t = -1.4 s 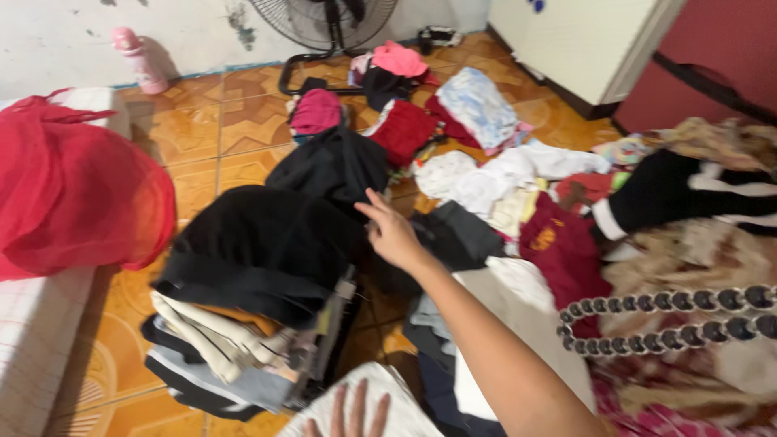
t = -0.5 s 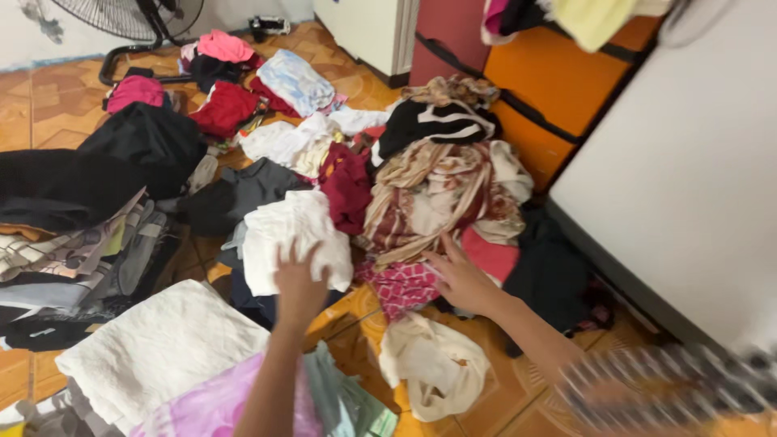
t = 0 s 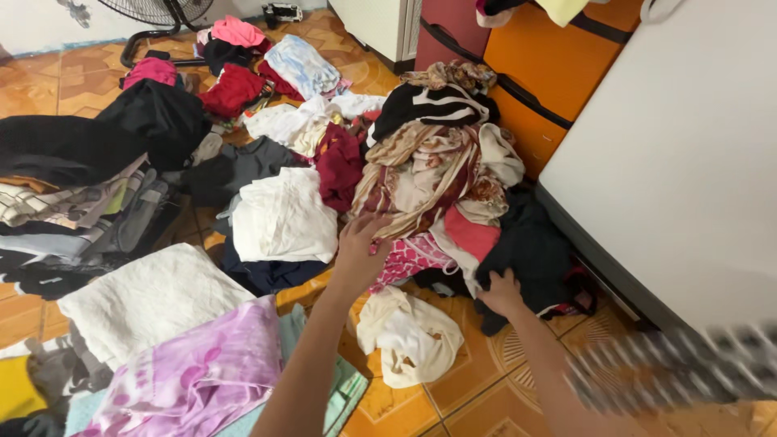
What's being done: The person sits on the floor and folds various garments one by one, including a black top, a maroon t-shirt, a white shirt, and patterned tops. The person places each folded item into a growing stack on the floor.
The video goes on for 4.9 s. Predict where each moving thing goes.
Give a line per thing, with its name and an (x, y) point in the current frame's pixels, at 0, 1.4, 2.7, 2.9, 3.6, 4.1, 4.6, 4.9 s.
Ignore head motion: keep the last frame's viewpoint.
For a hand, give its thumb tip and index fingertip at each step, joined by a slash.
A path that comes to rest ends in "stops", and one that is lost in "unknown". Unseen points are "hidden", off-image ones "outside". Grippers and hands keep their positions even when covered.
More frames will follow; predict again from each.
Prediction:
black shorts: (528, 257) (372, 289) (365, 288) (343, 271) (283, 321) (336, 274) (332, 285) (336, 279)
left hand: (387, 241)/(388, 220) (394, 232)/(357, 200) (275, 231)/(282, 217) (234, 209)/(232, 192) (305, 193)/(310, 183) (349, 178)/(352, 161) (322, 173)/(327, 148) (256, 198)/(260, 180)
right hand: (479, 292)/(489, 272) (394, 247)/(387, 215) (482, 237)/(476, 221) (505, 242)/(487, 234) (354, 311)/(342, 268) (331, 299)/(364, 243) (369, 314)/(378, 269) (456, 265)/(447, 253)

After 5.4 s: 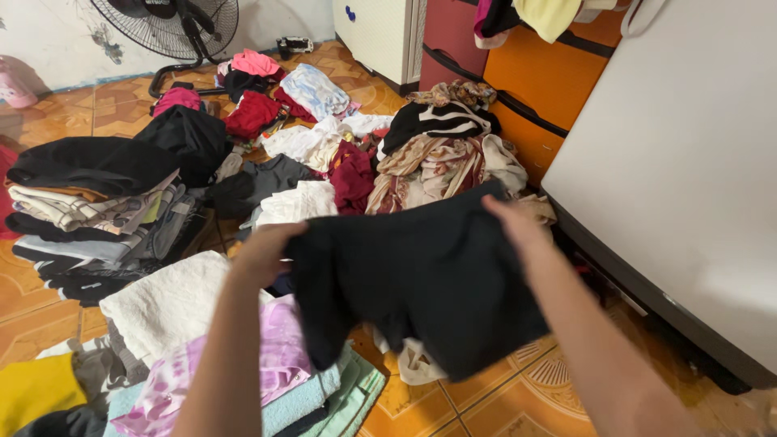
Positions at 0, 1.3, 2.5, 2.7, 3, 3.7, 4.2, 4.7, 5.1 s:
black shorts: (419, 279) (386, 254) hidden hidden hidden hidden hidden outside outside
left hand: (305, 224)/(311, 227) (381, 201)/(383, 183) unknown
right hand: (486, 200)/(478, 214) (393, 229)/(394, 192) unknown

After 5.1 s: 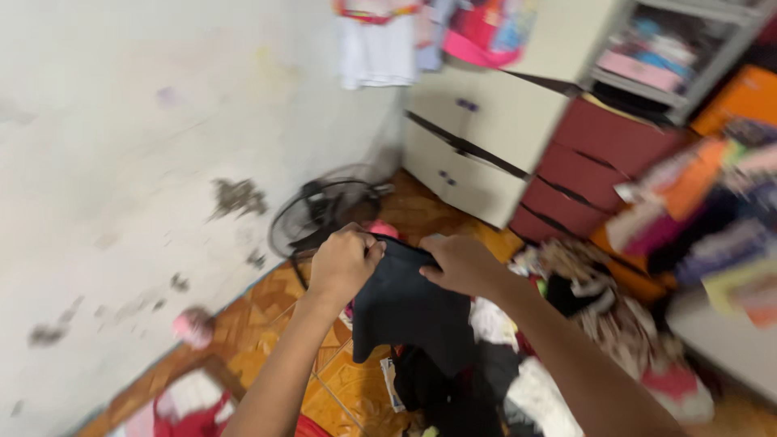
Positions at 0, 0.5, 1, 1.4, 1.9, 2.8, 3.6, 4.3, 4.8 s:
black shorts: (410, 306) (445, 289) (465, 326) (456, 367) (440, 385) (438, 376) stops
left hand: (381, 246)/(375, 252) (419, 242)/(426, 244) (446, 286)/(456, 291) (446, 326)/(447, 330) (443, 345)/(445, 350) (463, 387)/(470, 380) (517, 403)/(522, 402) (516, 380)/(521, 376) (525, 380)/(526, 350)
right hand: (422, 272)/(424, 248) (462, 268)/(467, 251) (498, 328)/(502, 313) (484, 365)/(478, 350) (467, 382)/(469, 370) (456, 406)/(458, 399) (535, 398)/(537, 394) (553, 385)/(564, 377) (559, 367)/(559, 359)

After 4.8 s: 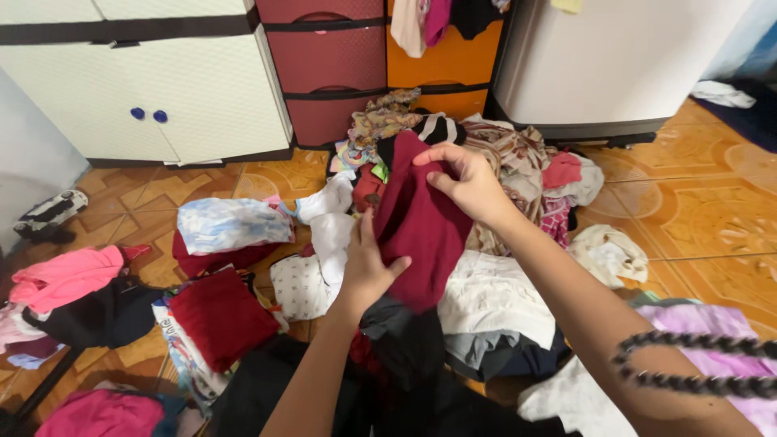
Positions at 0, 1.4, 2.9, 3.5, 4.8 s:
maroon t-shirt with yellow print: (419, 225) (356, 307) (380, 281) (385, 292) (284, 314)
left hand: (405, 259)/(370, 211) (262, 235)/(273, 243) (242, 231)/(228, 244) (274, 239)/(256, 217) (214, 310)/(276, 299)
right hand: (431, 177)/(420, 163) (471, 224)/(473, 213) (528, 209)/(526, 214) (484, 239)/(486, 198) (259, 290)/(263, 279)

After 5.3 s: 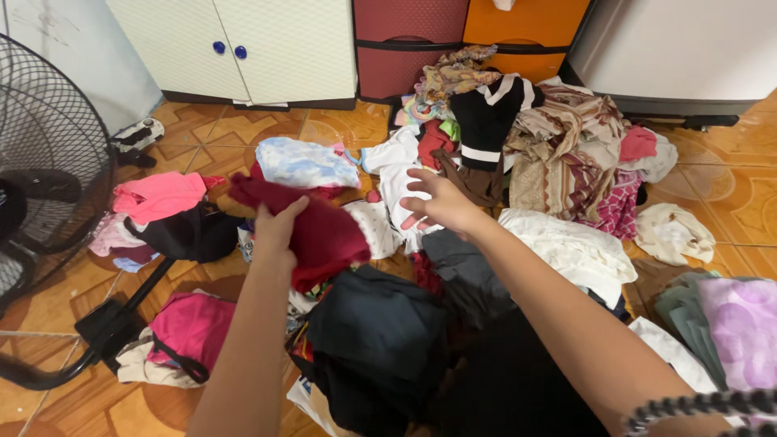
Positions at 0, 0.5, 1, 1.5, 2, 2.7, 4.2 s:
maroon t-shirt with yellow print: (310, 228) (291, 210) (297, 247) (311, 246) (298, 236) (298, 236) (274, 189)
white garment with small print: (374, 227) (374, 227) (374, 227) (374, 227) (374, 227) (374, 227) (378, 174)
left hand: (305, 199)/(282, 190) (283, 207)/(264, 200) (322, 221)/(309, 205) (356, 220)/(343, 205) (339, 261)/(333, 247) (334, 285)/(337, 264) (265, 180)/(248, 165)
right hand: (404, 201)/(410, 174) (421, 217)/(417, 199) (444, 237)/(436, 221) (502, 268)/(496, 243) (401, 252)/(389, 234) (377, 262)/(361, 250) (374, 214)/(379, 173)

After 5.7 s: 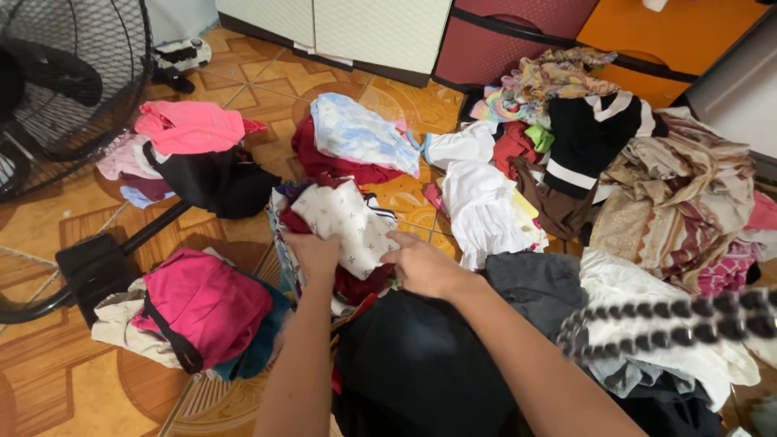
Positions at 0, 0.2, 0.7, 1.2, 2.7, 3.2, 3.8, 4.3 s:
maroon t-shirt with yellow print: (303, 225) (303, 219) outside outside hidden hidden hidden hidden
white garment with small print: (346, 225) (349, 224) (44, 372) outside hidden hidden hidden hidden
left hand: (338, 233)/(287, 232) (337, 228)/(282, 216) outside (104, 401)/(55, 359) (647, 286)/(635, 222) (532, 245)/(530, 203) (487, 243)/(503, 216) (483, 250)/(496, 219)
right hand: (401, 272)/(382, 263) (409, 272)/(393, 266) (406, 284)/(387, 270) (432, 292)/(412, 279) (712, 335)/(696, 308) (639, 281)/(623, 260) (568, 233)/(567, 205) (555, 205)/(566, 172)

